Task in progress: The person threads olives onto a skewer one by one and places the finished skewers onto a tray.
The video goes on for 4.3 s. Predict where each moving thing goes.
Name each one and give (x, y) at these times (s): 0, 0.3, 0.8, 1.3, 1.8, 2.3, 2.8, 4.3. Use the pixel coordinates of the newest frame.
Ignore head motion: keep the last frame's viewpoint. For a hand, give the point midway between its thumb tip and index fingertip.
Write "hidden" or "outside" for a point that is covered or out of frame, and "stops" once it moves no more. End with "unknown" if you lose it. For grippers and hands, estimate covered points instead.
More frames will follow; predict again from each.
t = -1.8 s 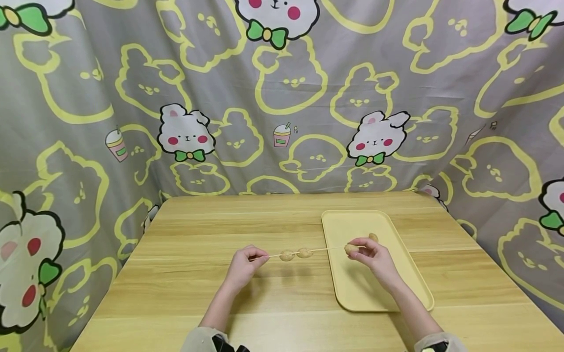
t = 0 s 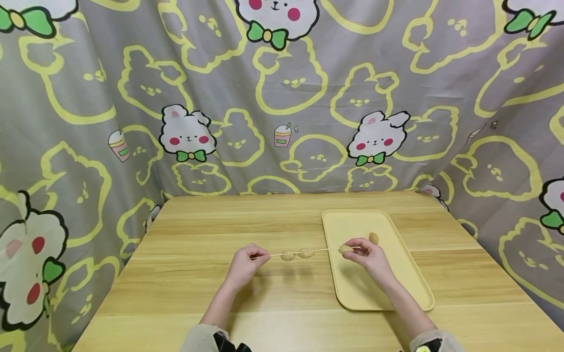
yellow-green olive: (345, 250) (343, 250) (341, 248) (340, 245) (338, 246) (336, 246) (332, 247) (326, 248)
right hand: (347, 252) (345, 252) (342, 251) (343, 246) (341, 247) stops

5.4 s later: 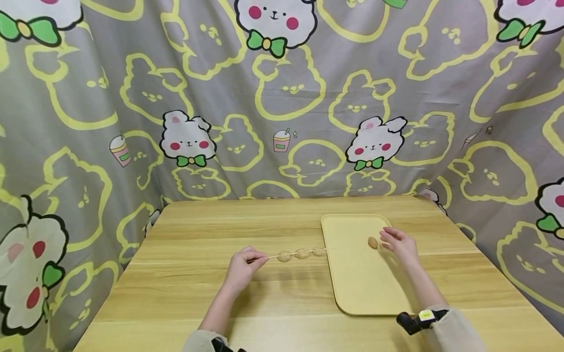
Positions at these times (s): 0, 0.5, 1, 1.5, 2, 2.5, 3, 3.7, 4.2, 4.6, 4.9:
yellow-brown olive: (373, 242) (373, 243) (373, 242) (367, 241) (360, 240) (352, 244) (348, 246) (345, 248) stops
right hand: (386, 232) (377, 237) (375, 241) (369, 239) (362, 239) (354, 243) (350, 246) (347, 251) stops

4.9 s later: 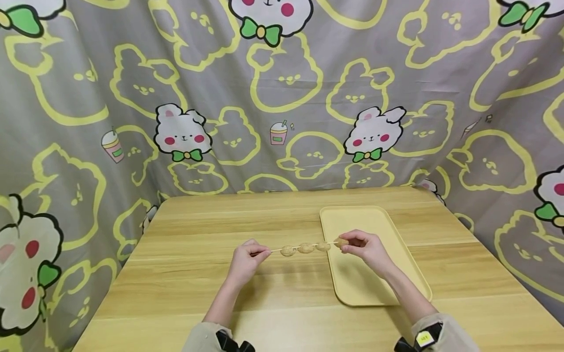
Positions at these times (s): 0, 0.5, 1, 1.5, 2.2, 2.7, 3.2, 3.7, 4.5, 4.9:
wooden skewer with olives: (297, 249) (298, 250) (300, 252) (308, 257) (323, 265) (332, 266) (337, 259) (332, 229) (348, 227) (357, 238)
yellow-green olive: (323, 246) (324, 248) (327, 249) (333, 251) (343, 248) (349, 247) (351, 238) (339, 208) (345, 209) (351, 221)
yellow-brown olive: (341, 242) (340, 244) (341, 245) (346, 247) (352, 238) (356, 235) (357, 227) (341, 198) (343, 200) (348, 211)
left hand: (271, 254) (271, 255) (274, 256) (281, 265) (301, 289) (316, 296) (323, 289) (327, 260) (357, 253) (367, 263)
right hand: (342, 244) (340, 246) (340, 247) (347, 248) (355, 237) (360, 235) (380, 241) (418, 254) (428, 279) (428, 278)

